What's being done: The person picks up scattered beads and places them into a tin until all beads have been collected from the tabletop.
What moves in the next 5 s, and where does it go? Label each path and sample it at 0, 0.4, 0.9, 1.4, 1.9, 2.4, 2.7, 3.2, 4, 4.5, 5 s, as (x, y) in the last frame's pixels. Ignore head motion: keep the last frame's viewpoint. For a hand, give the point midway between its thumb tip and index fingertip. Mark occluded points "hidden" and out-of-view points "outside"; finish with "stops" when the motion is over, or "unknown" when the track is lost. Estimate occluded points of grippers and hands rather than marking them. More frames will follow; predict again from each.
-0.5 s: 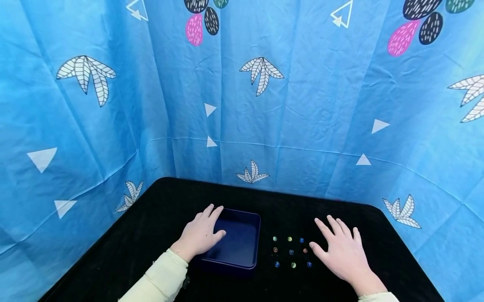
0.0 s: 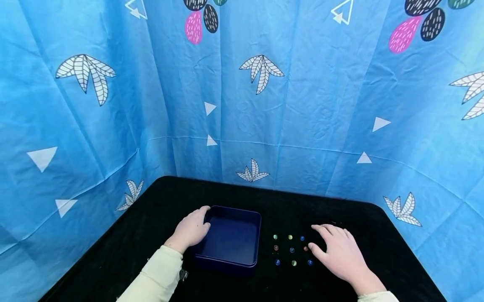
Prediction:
blue glass bead: (309, 263) (309, 263) (309, 264) (309, 265) (308, 263) (299, 250) (289, 245) (267, 236) (249, 236) (237, 237) (220, 240)
right hand: (308, 236) (308, 247) (307, 262) (309, 267) (307, 263) (298, 252) (289, 246) (268, 235) (249, 232) (245, 230) (255, 231)

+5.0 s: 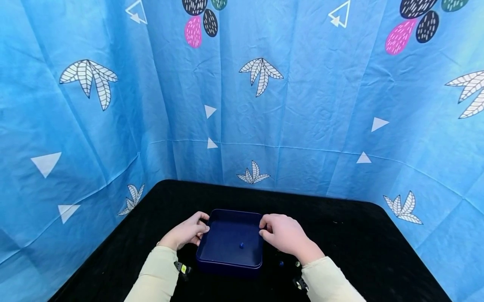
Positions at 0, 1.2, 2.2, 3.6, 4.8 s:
red glass bead: hidden hidden (308, 250) (302, 241) (254, 230)
right hand: (258, 232) (298, 239) (306, 253) (300, 242) (252, 224)

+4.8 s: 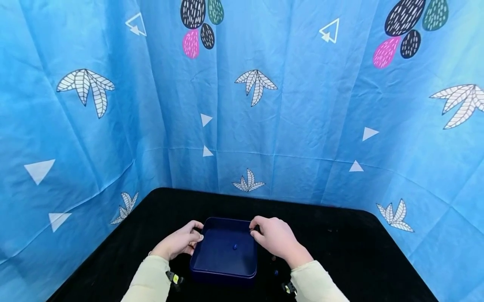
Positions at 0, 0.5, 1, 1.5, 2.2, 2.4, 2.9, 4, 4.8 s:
red glass bead: (252, 232) (219, 247) stops
blue glass bead: (299, 247) (299, 247) (299, 247) (299, 247) (299, 247) (299, 247) (299, 247) (293, 243) (269, 230)
right hand: (247, 232) (241, 231) (252, 230) (273, 233) (295, 242) (299, 242) (296, 252) (289, 244) (266, 231)

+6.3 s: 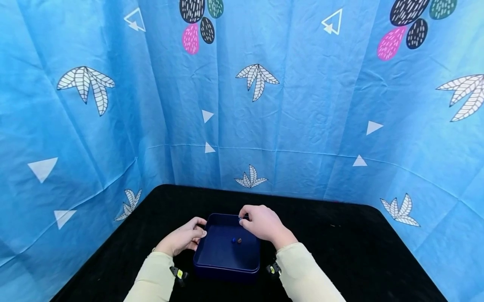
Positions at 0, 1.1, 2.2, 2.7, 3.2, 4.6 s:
blue glass bead: (241, 221) (224, 235) stops
right hand: (237, 221) (261, 221) (291, 232) (291, 240) (290, 248) (286, 246)

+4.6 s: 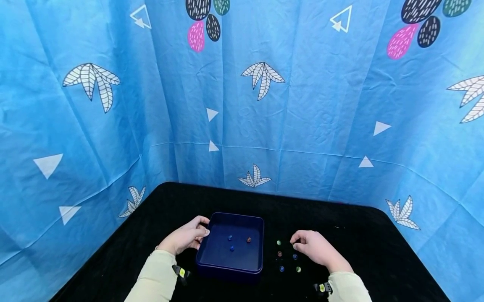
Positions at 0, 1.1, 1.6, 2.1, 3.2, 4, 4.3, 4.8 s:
yellow-green glass bead: (293, 245) (272, 227) (249, 222) (237, 228) (216, 236) stops
right hand: (290, 247) (268, 229) (246, 223) (234, 222) (258, 225) (294, 251) (295, 259) (296, 260)

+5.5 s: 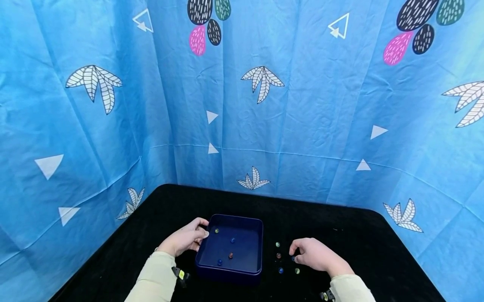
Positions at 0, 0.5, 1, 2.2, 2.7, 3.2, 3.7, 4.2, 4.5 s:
blue glass bead: (293, 258) (292, 259) (289, 251) hidden hidden (224, 241) stops
right hand: (292, 260) (291, 261) (287, 253) (246, 227) (268, 232) (291, 258) (293, 272) stops

